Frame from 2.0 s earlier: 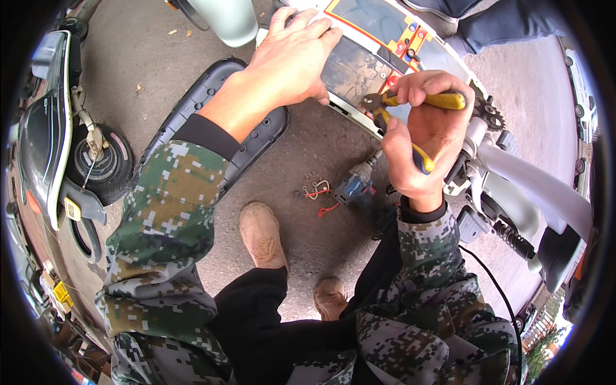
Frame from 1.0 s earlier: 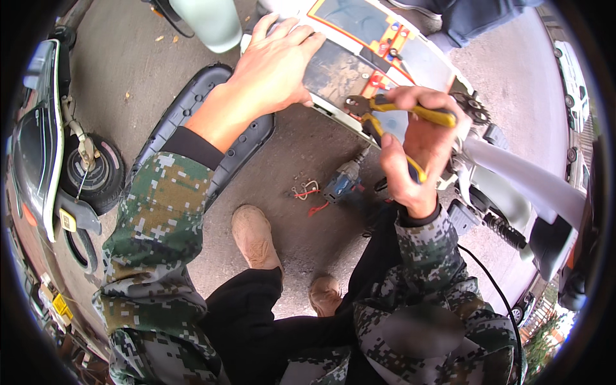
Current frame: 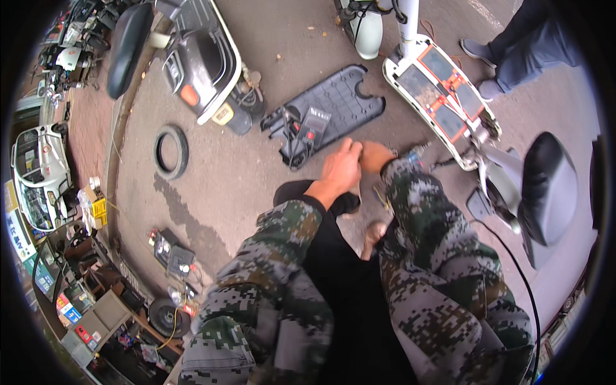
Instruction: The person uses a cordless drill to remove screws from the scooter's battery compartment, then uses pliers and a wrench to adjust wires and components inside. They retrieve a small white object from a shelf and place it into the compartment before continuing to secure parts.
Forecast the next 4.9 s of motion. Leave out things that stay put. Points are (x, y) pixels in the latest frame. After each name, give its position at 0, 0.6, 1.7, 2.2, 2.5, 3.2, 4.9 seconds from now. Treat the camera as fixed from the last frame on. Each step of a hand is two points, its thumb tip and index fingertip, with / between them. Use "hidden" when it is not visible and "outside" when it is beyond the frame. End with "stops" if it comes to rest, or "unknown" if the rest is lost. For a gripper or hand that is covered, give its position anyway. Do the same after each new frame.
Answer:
folding metal cabinet door with QR stickers: hidden (179, 369) (179, 369) (179, 369) (186, 374) (197, 377) (193, 374)
left hand: (358, 161)/(360, 151) (262, 340)/(254, 338) (230, 375)/(229, 376) outside outside outside outside
right hand: (356, 160)/(359, 152) (331, 201)/(327, 180) (137, 273)/(130, 258) (131, 298)/(125, 288) (142, 316)/(137, 308) (149, 332)/(147, 330) (150, 327)/(151, 327)

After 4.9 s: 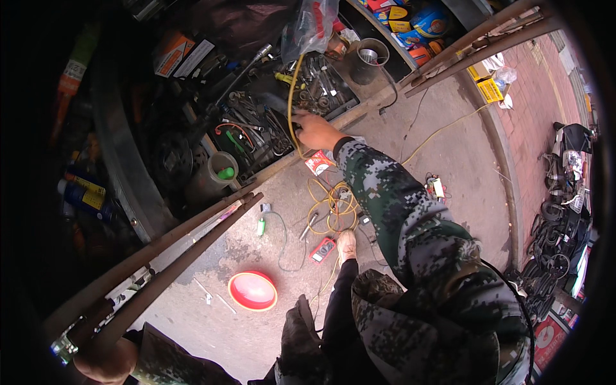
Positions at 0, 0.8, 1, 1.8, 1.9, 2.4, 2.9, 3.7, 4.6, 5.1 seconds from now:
flat silver wrench tool: hidden hidden hidden (487, 219) (499, 254) (460, 315) (465, 322) (485, 308) (468, 309) (469, 313)
folding metal cabinet door with QR stickers: (159, 260) (173, 278) (174, 278) (132, 254) (131, 247) hidden hidden hidden hidden hidden
right hand: (301, 133)/(291, 120) (323, 94)/(329, 95) (323, 94)/(329, 96) (479, 243)/(473, 241) (488, 268)/(483, 267) (457, 324)/(452, 326) (459, 329)/(454, 330) (481, 315)/(479, 315) (466, 312)/(466, 310) (470, 313)/(469, 311)

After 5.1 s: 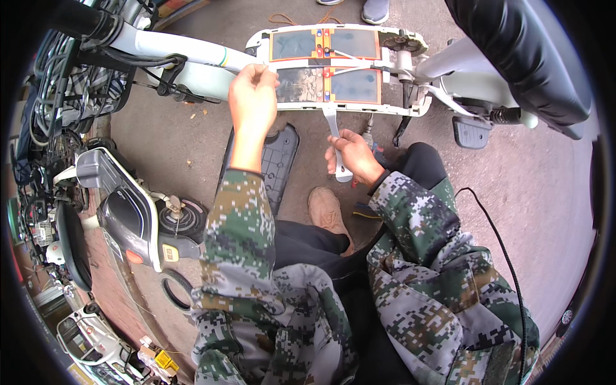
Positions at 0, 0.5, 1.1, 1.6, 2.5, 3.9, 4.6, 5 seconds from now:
flat silver wrench tool: (334, 133) (334, 130) (335, 125) (335, 116) (332, 115) (325, 120) stops
dusty dark battery: (299, 86) (299, 86) (299, 86) (299, 86) (299, 86) (299, 86) (299, 86) (291, 95)
left hand: (271, 70)/(273, 74) (316, 88)/(312, 84) (324, 86)/(320, 87) (318, 94)/(312, 99) (340, 147)/(325, 146) (332, 123)/(339, 124) (331, 127)/(337, 129) (330, 127)/(336, 128)
right hand: (333, 137)/(330, 141) (332, 134)/(329, 138) (334, 130)/(331, 136) (338, 126)/(337, 131) (342, 123)/(344, 130) (336, 132)/(332, 132) (334, 136)/(327, 136) (331, 139)/(325, 141)

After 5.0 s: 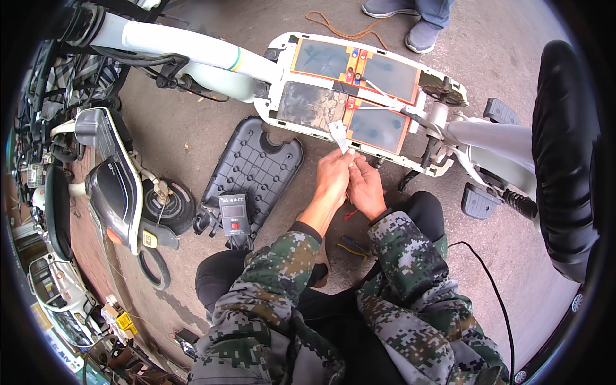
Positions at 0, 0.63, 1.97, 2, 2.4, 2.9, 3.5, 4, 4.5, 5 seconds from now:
flat silver wrench tool: (343, 142) (336, 143) (310, 195) (309, 194) (306, 181) (332, 176) (336, 181) (334, 180) (335, 174) (344, 164)
dusty dark battery: (312, 106) (306, 112) (278, 199) (277, 198) (278, 191) (279, 193) (283, 177) (270, 179) (255, 246) (249, 254)
left hand: (351, 150)/(358, 153) (348, 155)/(354, 158) (323, 193)/(330, 190) (321, 191)/(327, 188) (316, 178)/(324, 175) (294, 176)/(279, 182) (294, 196)/(270, 173) (282, 195)/(257, 175) (268, 262)/(242, 244) (260, 273)/(238, 255)
right hand: (349, 164)/(341, 164) (345, 172)/(339, 174) (328, 204)/(327, 202) (325, 202)/(324, 201) (324, 186)/(323, 184) (344, 181)/(349, 189) (349, 195)/(353, 197) (348, 194)/(352, 196) (350, 188)/(353, 192) (354, 181)/(353, 183)

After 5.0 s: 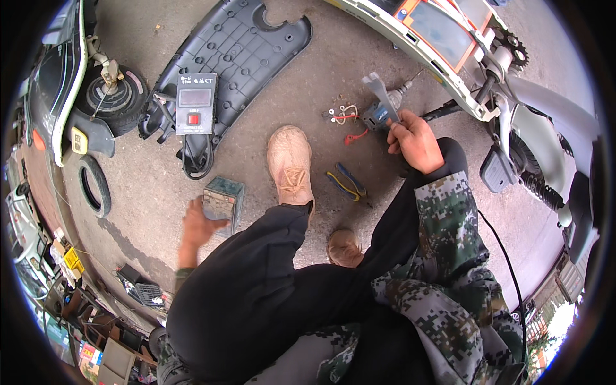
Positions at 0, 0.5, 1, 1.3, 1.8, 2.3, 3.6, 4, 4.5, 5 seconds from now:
flat silver wrench tool: (384, 99) (383, 94) (371, 96) (376, 89) (366, 89) (365, 96) (475, 44) (485, 17) outside outside
small metal screw: hidden hidden hidden hidden hidden outside (447, 43) outside hidden hidden
left hand: (228, 221)/(201, 193) (323, 139)/(318, 135) (323, 126)/(327, 117) (333, 136)/(334, 131) unknown
right hand: (393, 124)/(388, 126) (393, 124)/(386, 118) (386, 123)/(380, 119) (386, 114)/(382, 113) (376, 105)/(373, 116) (373, 112)/(372, 120) (445, 49)/(443, 48) (460, 24)/(460, 26) outside/(466, 2) outside

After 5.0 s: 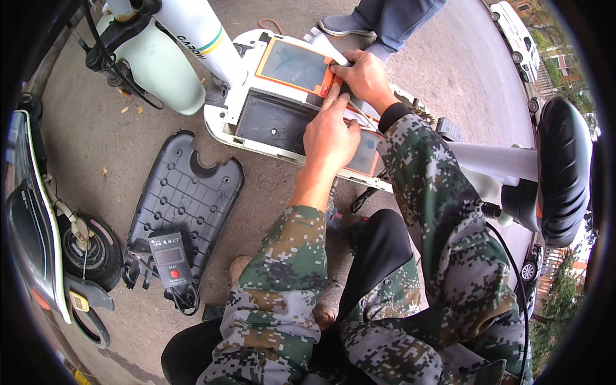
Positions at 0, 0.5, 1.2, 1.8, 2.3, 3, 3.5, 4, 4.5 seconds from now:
flat silver wrench tool: (329, 49) (332, 46) (329, 46) (328, 48) (327, 49) (338, 80) (333, 80) stops
left hand: (354, 122)/(345, 96) (355, 123)/(345, 101) (353, 123)/(344, 100) (351, 124)/(342, 101) (334, 122)/(331, 93) (327, 123)/(327, 92) (327, 124)/(326, 99) (322, 124)/(324, 102) (317, 129)/(320, 120)
right hand: (334, 69)/(337, 63) (330, 67)/(335, 63) (330, 68)/(337, 64) (327, 68)/(335, 63) (323, 67)/(335, 65) (351, 91)/(347, 81) (338, 91)/(342, 82) (334, 87)/(340, 102) (341, 84)/(347, 102)

